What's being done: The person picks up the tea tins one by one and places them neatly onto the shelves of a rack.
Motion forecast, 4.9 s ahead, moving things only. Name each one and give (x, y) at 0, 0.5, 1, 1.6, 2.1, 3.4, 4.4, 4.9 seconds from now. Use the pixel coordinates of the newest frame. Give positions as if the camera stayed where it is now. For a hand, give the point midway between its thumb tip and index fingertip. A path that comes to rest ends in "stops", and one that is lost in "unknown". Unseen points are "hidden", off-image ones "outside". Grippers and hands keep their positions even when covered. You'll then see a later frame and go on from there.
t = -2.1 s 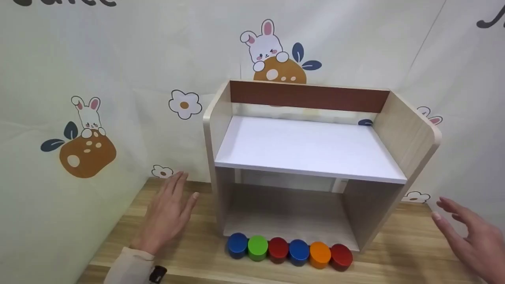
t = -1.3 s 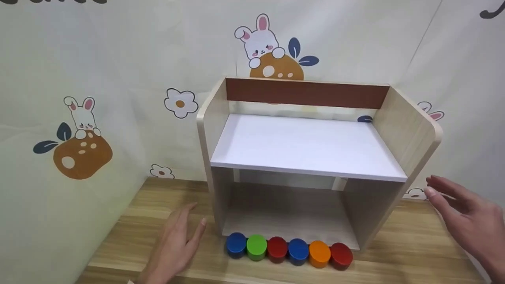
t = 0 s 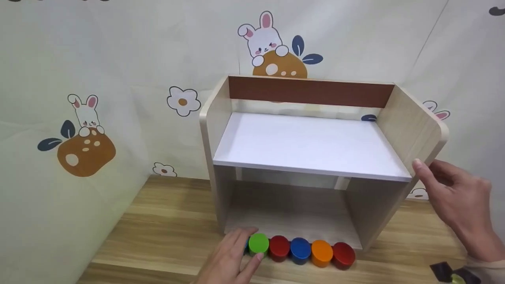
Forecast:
blue round tea tin: (239, 243) (239, 243) (239, 243) (239, 243) (239, 243) (239, 242) (239, 240) (247, 234)
left hand: (259, 244) (280, 247) (292, 257) (287, 260) (254, 241) (238, 245) (237, 245) (247, 240)

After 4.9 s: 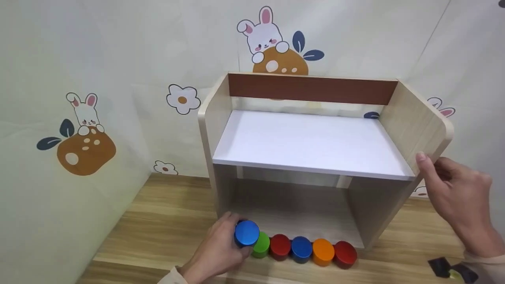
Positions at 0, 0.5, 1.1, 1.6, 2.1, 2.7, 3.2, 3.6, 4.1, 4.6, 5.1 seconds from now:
blue round tea tin: (246, 234) (260, 220) (277, 205) (302, 185) (323, 161) (345, 136) (370, 136) (378, 139) stops
left hand: (247, 239) (260, 225) (278, 210) (303, 189) (324, 165) (345, 139) (366, 138) (374, 141) stops

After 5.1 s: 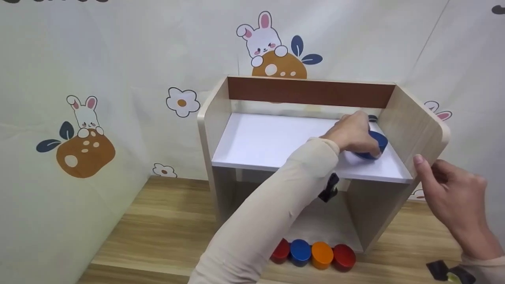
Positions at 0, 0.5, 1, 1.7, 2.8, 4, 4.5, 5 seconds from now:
left hand: (371, 145) (369, 144) (359, 140) (316, 171) (255, 227) (258, 249) stops

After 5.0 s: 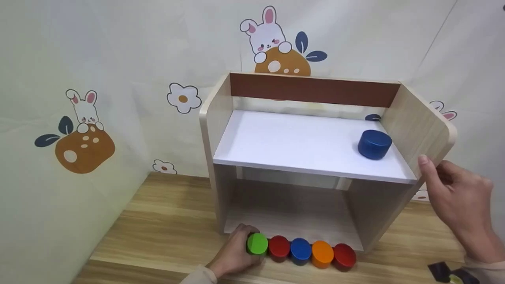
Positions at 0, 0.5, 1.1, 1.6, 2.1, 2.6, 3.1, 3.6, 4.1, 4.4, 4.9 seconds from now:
green round tea tin: (257, 245) (255, 241) (263, 235) (270, 225) (280, 217) (291, 202) (305, 175) (313, 147) (316, 139) stops
left hand: (258, 250) (254, 246) (262, 242) (271, 232) (280, 224) (293, 209) (307, 181) (314, 153) (315, 143) stops

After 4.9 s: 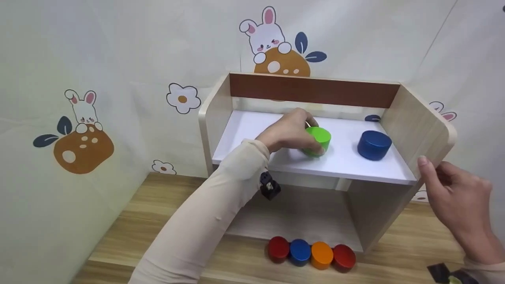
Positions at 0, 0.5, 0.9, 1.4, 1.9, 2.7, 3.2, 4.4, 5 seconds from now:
left hand: (317, 143) (317, 142) (314, 139) (301, 138) (293, 146) (286, 175) (287, 196) (283, 236) (279, 246)

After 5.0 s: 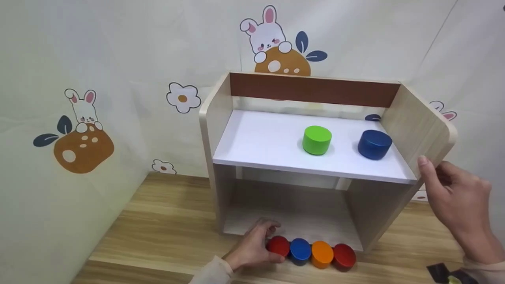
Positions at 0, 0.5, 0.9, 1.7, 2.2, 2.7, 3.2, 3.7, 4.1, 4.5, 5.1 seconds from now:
red round tea tin: (278, 248) (279, 248) (278, 248) (278, 249) (276, 243) (277, 233) (278, 219) (277, 203) (273, 181) (268, 157) (264, 138)
left hand: (279, 245) (280, 252) (279, 254) (278, 255) (276, 248) (278, 238) (280, 224) (280, 208) (277, 184) (272, 159) (267, 140)

